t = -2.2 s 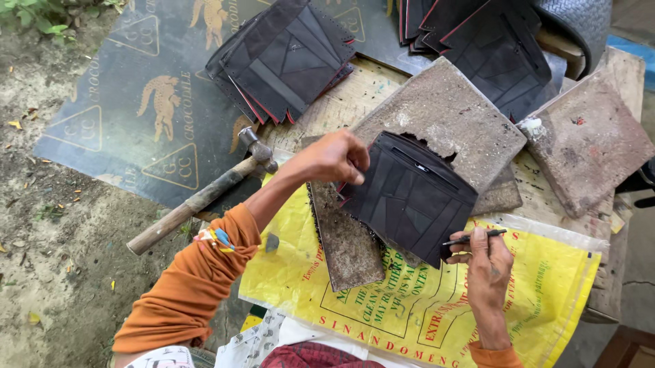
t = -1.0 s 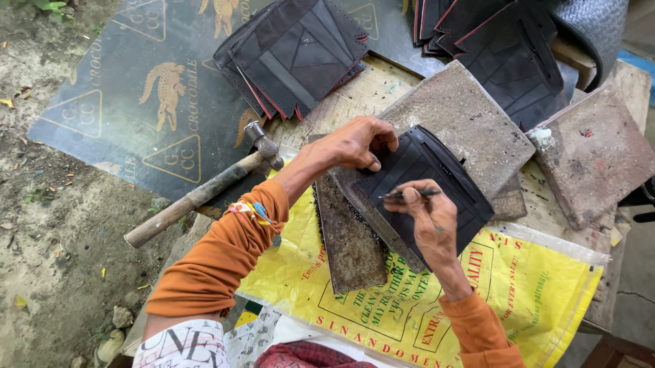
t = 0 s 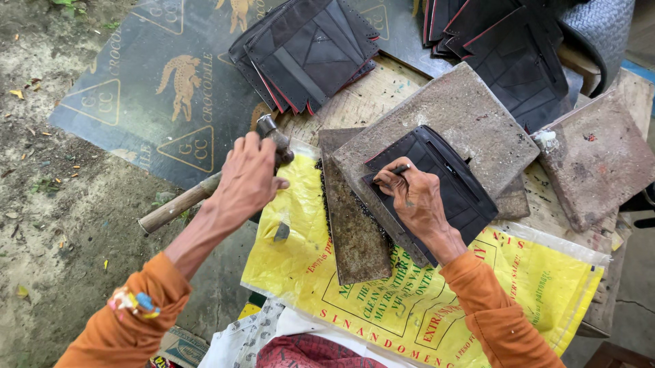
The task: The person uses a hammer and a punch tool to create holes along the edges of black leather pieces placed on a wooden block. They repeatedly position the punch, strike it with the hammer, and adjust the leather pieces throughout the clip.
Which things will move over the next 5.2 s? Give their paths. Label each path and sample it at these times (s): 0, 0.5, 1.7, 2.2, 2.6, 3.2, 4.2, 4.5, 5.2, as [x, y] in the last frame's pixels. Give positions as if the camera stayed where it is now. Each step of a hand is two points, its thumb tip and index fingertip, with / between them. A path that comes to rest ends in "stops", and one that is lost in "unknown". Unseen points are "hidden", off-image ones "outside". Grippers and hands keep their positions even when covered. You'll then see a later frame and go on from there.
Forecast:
ball-peen hammer with wooden handle: [221, 180] [227, 182] [353, 175] [364, 169] [363, 151] [332, 174] [356, 178] [361, 175] [331, 171]
left hand: [286, 184]/[269, 154] [268, 164]/[250, 159] [369, 191]/[348, 181] [372, 181]/[355, 173] [382, 164]/[359, 166] [347, 188]/[323, 182] [367, 190]/[344, 183] [371, 191]/[344, 181] [340, 185]/[318, 180]

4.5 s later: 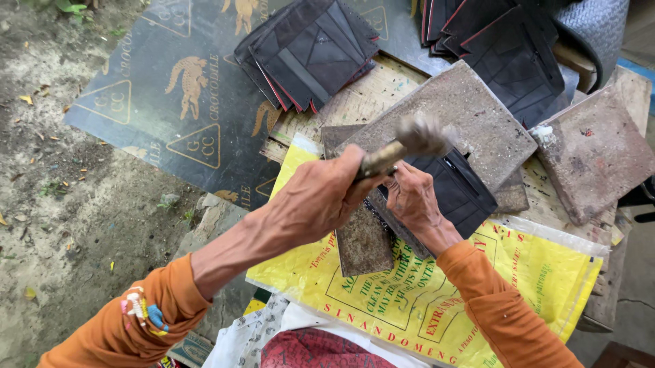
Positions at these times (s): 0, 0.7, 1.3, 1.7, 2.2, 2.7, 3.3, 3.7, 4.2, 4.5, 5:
ball-peen hammer with wooden handle: [363, 168] [333, 166] [329, 171] [281, 168] [238, 164] [238, 164] [238, 164] [238, 164] [238, 164] [232, 168] [288, 161]
thin metal punch tool: [391, 172] [394, 174] [405, 169] [412, 166] [410, 159] [426, 157] [416, 156] [410, 168] [401, 166] [395, 167] [389, 167]
black leather wallet piece with zipper: [435, 187] [435, 187] [435, 187] [435, 187] [429, 175] [434, 173] [431, 173] [431, 174] [425, 175] [421, 182] [421, 182]
left hand: [373, 182]/[347, 173] [343, 179]/[322, 175] [343, 179]/[322, 178] [311, 162]/[295, 162] [340, 143]/[367, 120] [401, 135]/[406, 127] [373, 162]/[381, 146] [373, 162]/[382, 145] [360, 149]/[375, 144] [279, 166]/[265, 142] [309, 162]/[294, 168]
right hand: [384, 173]/[384, 170] [381, 174]/[390, 176] [396, 164]/[392, 168] [412, 160]/[406, 168] [408, 152]/[403, 159] [435, 150]/[423, 155] [419, 150]/[412, 155] [406, 162]/[401, 168] [391, 165]/[390, 168] [386, 165]/[386, 170] [377, 165]/[380, 169]

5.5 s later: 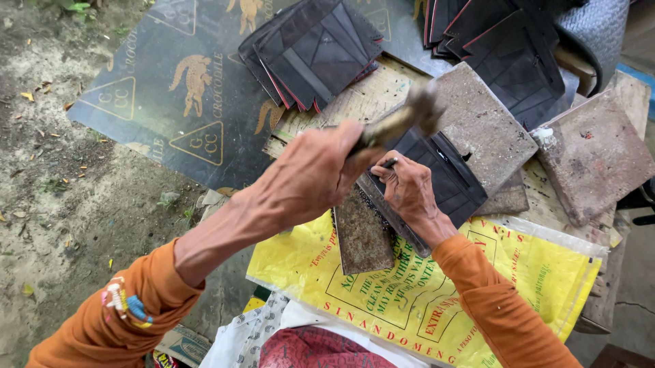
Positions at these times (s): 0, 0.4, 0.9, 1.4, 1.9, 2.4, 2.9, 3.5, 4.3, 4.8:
ball-peen hammer with wooden handle: [362, 141] [357, 157] [338, 153] [368, 153] [371, 168] [373, 167] [336, 172] [337, 163] [388, 133] [366, 173]
thin metal punch tool: [388, 165] [392, 170] [396, 167] [389, 169] [395, 173] [394, 173] [408, 172] [406, 177] [399, 177] [397, 178]
left hand: [381, 154]/[355, 153] [367, 171]/[342, 167] [356, 165]/[327, 161] [380, 169]/[356, 161] [386, 176]/[361, 169] [391, 169]/[370, 159] [345, 184]/[327, 178] [347, 174]/[323, 167] [409, 147]/[382, 150] [383, 180]/[360, 169]
right hand: [377, 165]/[385, 167] [381, 166]/[383, 166] [387, 167]/[389, 171] [381, 171]/[385, 169] [382, 174]/[384, 169] [381, 172]/[381, 168] [402, 168]/[398, 176] [397, 175]/[398, 180] [392, 178]/[393, 179] [387, 177]/[392, 178]

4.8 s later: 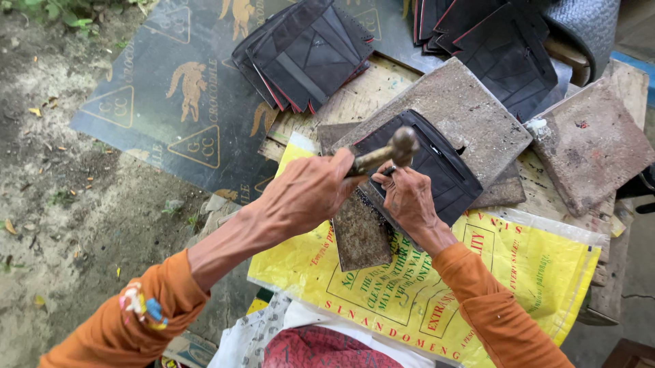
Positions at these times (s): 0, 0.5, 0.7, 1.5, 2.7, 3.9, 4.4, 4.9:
ball-peen hammer with wooden handle: [352, 167] [357, 172] [341, 164] [341, 165] [335, 172] [350, 169] [383, 150] [356, 172]
thin metal punch tool: [388, 172] [391, 175] [395, 171] [398, 171] [393, 173] [404, 178] stops
left hand: [369, 173]/[346, 163] [363, 184]/[343, 178] [350, 177]/[331, 167] [353, 177]/[333, 167] [346, 185]/[326, 180] [362, 182]/[342, 174] [402, 163]/[375, 162] [354, 189]/[338, 187]
right hand: [378, 171]/[383, 172] [382, 173]/[384, 169] [386, 166]/[387, 171] [389, 171]/[389, 175] [383, 175]/[390, 175] [391, 177]/[393, 182] stops

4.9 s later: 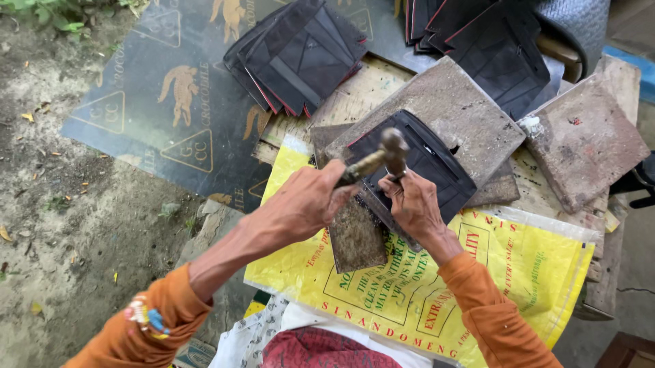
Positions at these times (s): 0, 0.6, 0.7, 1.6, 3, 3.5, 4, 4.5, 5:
ball-peen hammer with wooden handle: [346, 175] [303, 146] [306, 134] [304, 122] [313, 149] [338, 154] [346, 107] [328, 148] [324, 153]
thin metal punch tool: [393, 179] [447, 174] [423, 160] [382, 154] [373, 155] [374, 159] [368, 153] [367, 158] [375, 157]
black leather wallet piece with zipper: [411, 176] [393, 157] [389, 140] [384, 142] stops
left hand: [345, 191]/[329, 189] [335, 135]/[317, 127] [341, 128]/[321, 119] [334, 129]/[314, 115] [336, 161]/[311, 157] [352, 162]/[329, 159] [359, 121]/[340, 117] [339, 162]/[311, 159] [335, 166]/[308, 162]
right hand: [384, 179]/[388, 182] [451, 166]/[445, 169] [428, 154]/[422, 158] [376, 150]/[373, 157] [363, 154]/[363, 160] [364, 157]/[364, 157] [359, 157]/[363, 156] [356, 160]/[362, 160] [364, 156]/[366, 152]

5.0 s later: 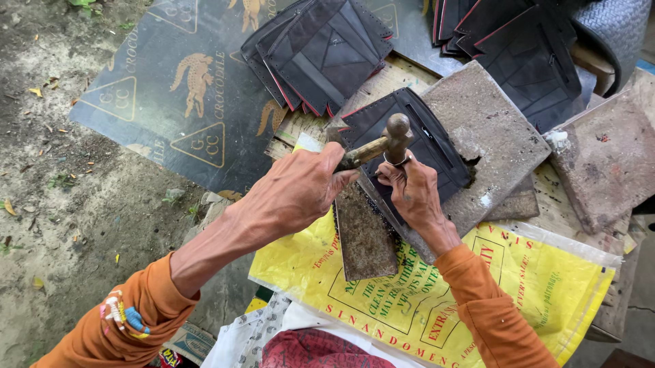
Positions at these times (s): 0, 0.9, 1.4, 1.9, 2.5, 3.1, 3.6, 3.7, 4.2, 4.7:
ball-peen hammer with wooden handle: [344, 162] [383, 111] [347, 164] [359, 127] [327, 171] [330, 159] [346, 162] [360, 160] [354, 113] [317, 185]
thin metal punch tool: [394, 166] [389, 164] [388, 167] [384, 167] [404, 164] [400, 170] [394, 170] [389, 170] [388, 169] [412, 168]
left hand: [355, 177]/[326, 169] [406, 132]/[375, 122] [361, 172]/[338, 164] [375, 146]/[349, 141] [339, 180]/[318, 173] [339, 172]/[317, 166] [357, 178]/[332, 171] [365, 177]/[344, 174] [374, 133]/[355, 135] [337, 192]/[318, 187]
right hand: [382, 165]/[385, 160] [380, 167]/[385, 169] [373, 168]/[382, 169] [372, 170]/[382, 169] [395, 158]/[396, 167] [389, 170]/[390, 173] [383, 169]/[385, 174] [385, 171]/[387, 170] [384, 171]/[384, 169] [404, 160]/[401, 166]

